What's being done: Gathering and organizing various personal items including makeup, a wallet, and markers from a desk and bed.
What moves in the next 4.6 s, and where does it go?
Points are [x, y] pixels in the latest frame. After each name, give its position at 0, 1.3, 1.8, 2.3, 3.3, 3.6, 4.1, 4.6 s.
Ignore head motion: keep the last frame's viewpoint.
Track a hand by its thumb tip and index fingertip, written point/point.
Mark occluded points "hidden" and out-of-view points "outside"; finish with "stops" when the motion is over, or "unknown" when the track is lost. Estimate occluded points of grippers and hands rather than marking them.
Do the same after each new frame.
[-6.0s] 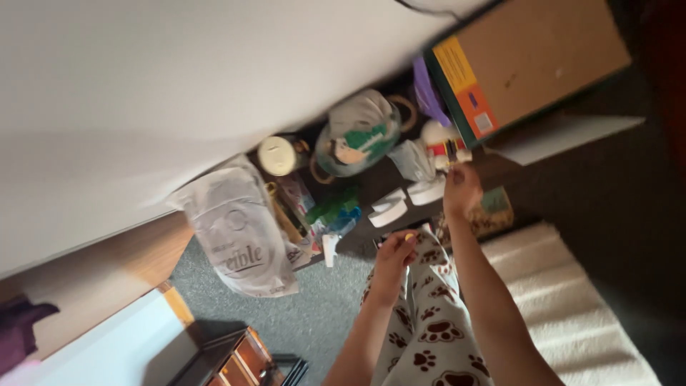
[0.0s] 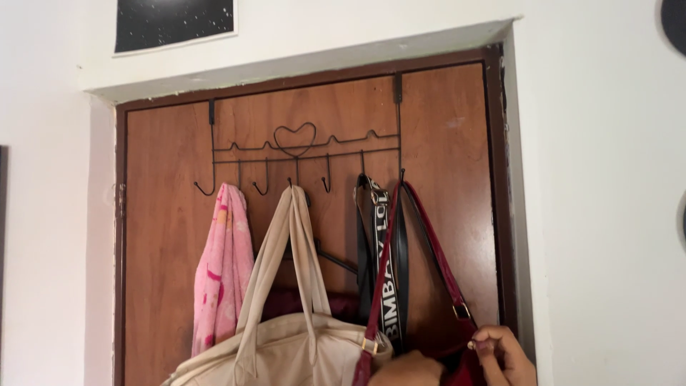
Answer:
glossy red handbag: [456, 370] outside stops
right hand: [479, 341]/[473, 341] outside unknown

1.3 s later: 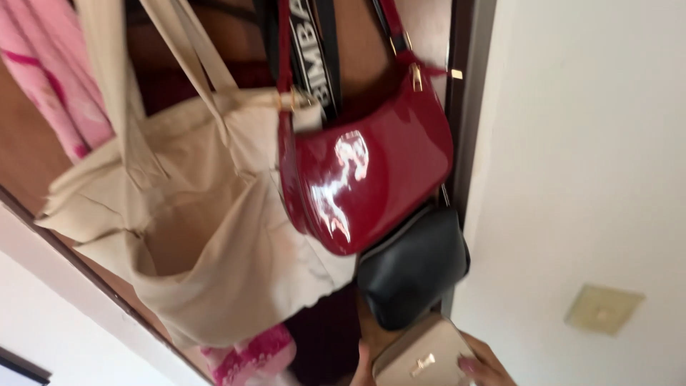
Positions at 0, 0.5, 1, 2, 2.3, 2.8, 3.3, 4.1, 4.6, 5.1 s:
beige zip wallet: [423, 359] [431, 370] [438, 381] outside outside [436, 376] outside outside outside outside

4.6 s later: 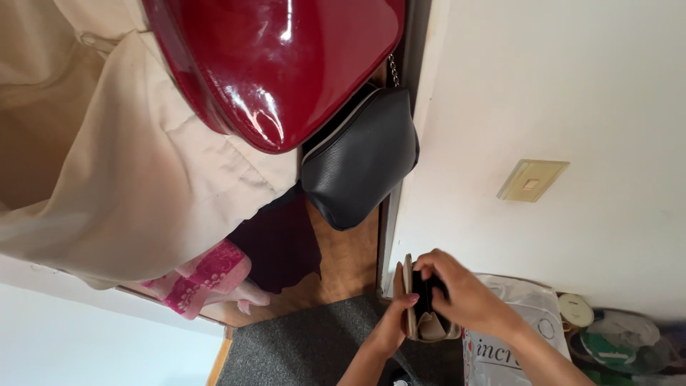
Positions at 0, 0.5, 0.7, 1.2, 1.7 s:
beige zip wallet: [429, 303] [425, 298] [424, 308] [408, 313] [404, 310]
left hand: [417, 297]/[404, 263] [404, 294]/[424, 273] [409, 298]/[428, 262] [400, 294]/[416, 303] [399, 286]/[405, 277]
right hand: [435, 290]/[418, 272] [442, 276]/[429, 245] [434, 266]/[418, 269] [420, 268]/[421, 278] [456, 284]/[455, 295]

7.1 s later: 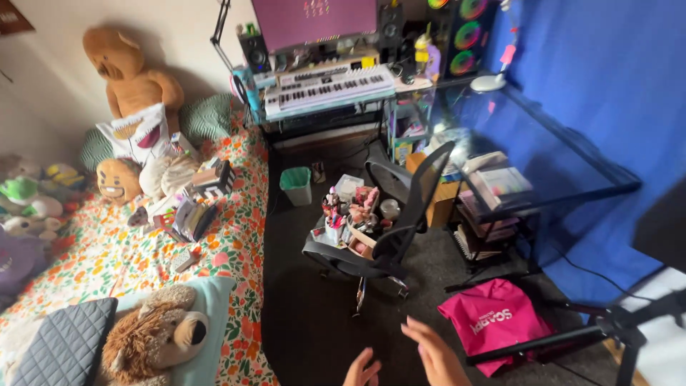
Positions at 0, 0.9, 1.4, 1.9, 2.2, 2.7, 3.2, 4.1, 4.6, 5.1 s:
left hand: [370, 371]/[368, 350] [252, 234]/[262, 227] [254, 190]/[260, 178] [320, 257]/[339, 261] outside outside unknown
right hand: [424, 345]/[403, 328] [283, 223]/[273, 211] [290, 195]/[283, 175] [340, 293]/[365, 294] outside outside unknown

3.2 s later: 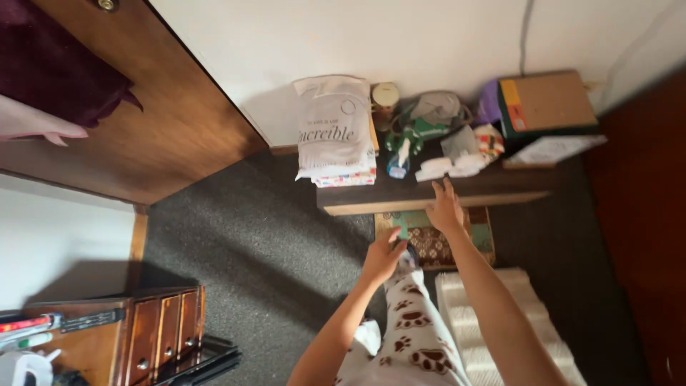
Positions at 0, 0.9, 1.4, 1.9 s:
blue spray bottle with white trigger: [400, 162] [411, 178] [379, 316] outside
left hand: [407, 240]/[401, 226] [420, 201]/[408, 195] [410, 322]/[369, 333] outside
right hand: [430, 206]/[434, 183] [419, 174]/[417, 170] [406, 348]/[394, 341] outside

